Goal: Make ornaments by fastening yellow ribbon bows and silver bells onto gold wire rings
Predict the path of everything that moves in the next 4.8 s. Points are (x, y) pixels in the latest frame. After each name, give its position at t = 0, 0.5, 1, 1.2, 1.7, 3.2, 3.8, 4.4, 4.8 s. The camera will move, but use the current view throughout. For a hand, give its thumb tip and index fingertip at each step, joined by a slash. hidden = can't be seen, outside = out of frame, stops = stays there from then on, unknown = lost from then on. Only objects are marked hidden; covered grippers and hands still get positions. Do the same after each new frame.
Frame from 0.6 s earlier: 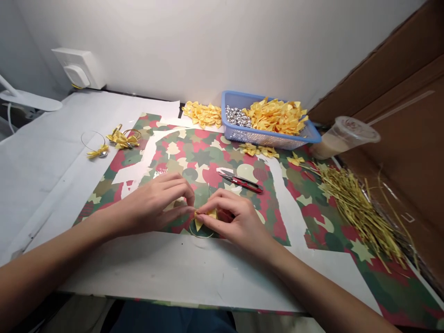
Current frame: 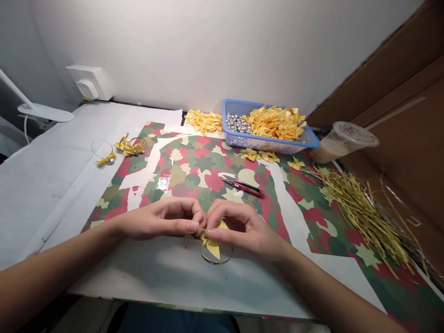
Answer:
gold wire ring with yellow bow and silver bell: (212, 242) (213, 243) (213, 233) (212, 226) (204, 221) (208, 207) (207, 204) (207, 208) (204, 214)
left hand: (204, 227)/(193, 230) (201, 232)/(193, 238) (199, 217)/(196, 223) (199, 208)/(194, 216) (201, 199)/(196, 204) (201, 211)/(204, 200) (201, 205)/(195, 199) (202, 208)/(192, 194) (202, 204)/(186, 194)
right hand: (207, 234)/(211, 238) (210, 237)/(212, 242) (211, 228)/(210, 229) (210, 225)/(210, 220) (211, 220)/(210, 217) (214, 205)/(210, 205) (213, 203)/(225, 205) (217, 201)/(218, 205) (216, 208)/(222, 211)

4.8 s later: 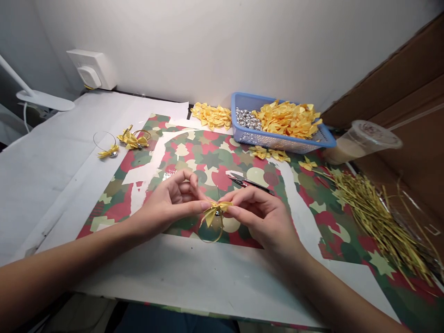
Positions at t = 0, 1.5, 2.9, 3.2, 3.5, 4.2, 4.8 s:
gold wire ring with yellow bow and silver bell: (214, 214) (217, 211) (218, 219) (216, 223) (212, 224) (209, 234) (206, 231)
left hand: (212, 203)/(194, 192) (214, 209)/(206, 197) (216, 216)/(201, 203) (215, 222)/(202, 207) (213, 216)/(203, 199) (214, 237)/(197, 219) (194, 216)/(200, 226)
right hand: (227, 208)/(234, 212) (225, 210)/(226, 215) (224, 217)/(228, 222) (223, 220)/(227, 226) (215, 226)/(212, 223) (205, 225)/(212, 207) (210, 222)/(212, 205)

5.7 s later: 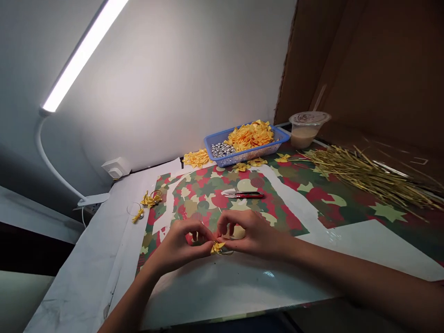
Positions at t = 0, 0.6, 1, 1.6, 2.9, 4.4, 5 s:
left hand: (214, 243)/(214, 247) (221, 252)/(220, 254) (222, 250)/(222, 251) (224, 251)/(225, 254) stops
right hand: (218, 243)/(224, 239) (226, 242)/(227, 242) stops

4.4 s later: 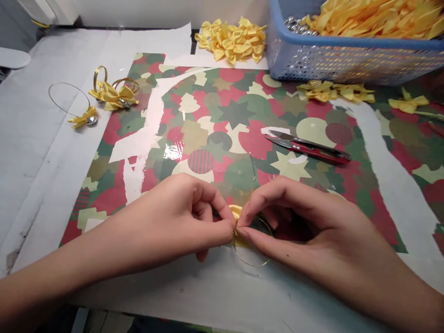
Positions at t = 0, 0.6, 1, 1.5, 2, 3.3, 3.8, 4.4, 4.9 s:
gold wire ring with yellow bow and silver bell: (240, 233) (240, 232) (237, 234) (233, 229) (230, 216) (232, 210) (236, 206) (236, 204) (240, 210)
left hand: (232, 228)/(229, 240) (232, 231)/(230, 240) (224, 236)/(229, 239) (224, 231)/(232, 237) (220, 224)/(233, 226) (221, 204)/(228, 204) (224, 206)/(226, 206) (227, 206)/(226, 206) (227, 202)/(223, 211)
right hand: (242, 226)/(247, 224) (241, 223)/(247, 224) (245, 228)/(244, 232) (243, 223)/(236, 230) (242, 216)/(231, 227) (247, 208)/(238, 217) (248, 203)/(250, 205) (249, 205)/(247, 213) (253, 202)/(260, 214)

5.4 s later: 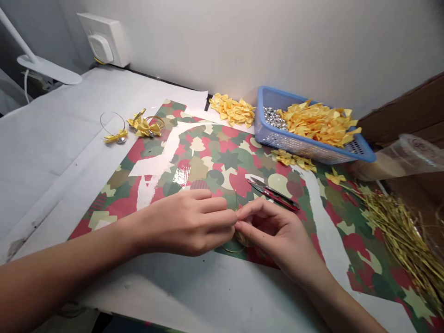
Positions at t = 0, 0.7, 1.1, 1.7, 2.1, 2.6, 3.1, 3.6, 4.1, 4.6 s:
gold wire ring with yellow bow and silver bell: (236, 238) (227, 246) (229, 249) (228, 237) stops
left hand: (228, 223)/(218, 231) (220, 224)/(212, 236) (218, 231)/(215, 243) (224, 239)/(216, 244) (229, 245)/(217, 247) (228, 245)/(218, 248) (221, 239)/(217, 247) (226, 243)/(220, 245) (217, 241)/(217, 246) (222, 237)/(217, 245)
right hand: (234, 219)/(237, 223) (236, 233)/(233, 234) (232, 238)/(233, 239) (233, 236)/(234, 237) (231, 236)/(233, 238) (232, 236)/(234, 237) (230, 238)/(236, 237) (231, 239)/(238, 237) (232, 237)/(238, 238) (230, 236)/(237, 238)

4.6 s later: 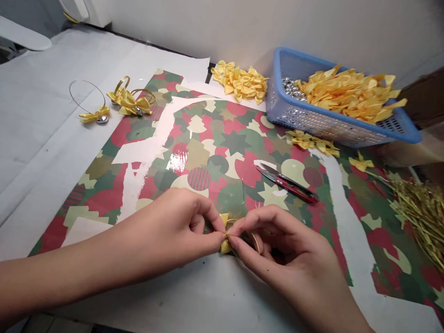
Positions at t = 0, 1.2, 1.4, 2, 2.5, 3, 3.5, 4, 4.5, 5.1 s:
left hand: (223, 237)/(216, 244) (221, 243)/(216, 245) (222, 242)/(217, 244) (227, 244)/(217, 244) (228, 245)/(216, 245) (227, 244)/(217, 244) (228, 245)/(216, 245) (220, 246)/(214, 248) (220, 246)/(214, 246) (218, 242)/(207, 243)
right hand: (233, 235)/(241, 238) (233, 236)/(238, 234) (233, 237)/(239, 236) (233, 238)/(238, 237) (235, 238)/(241, 238) (235, 240)/(242, 236) (236, 238)/(236, 239) (235, 241)/(232, 245) (234, 242)/(227, 247) (241, 251)/(228, 245)

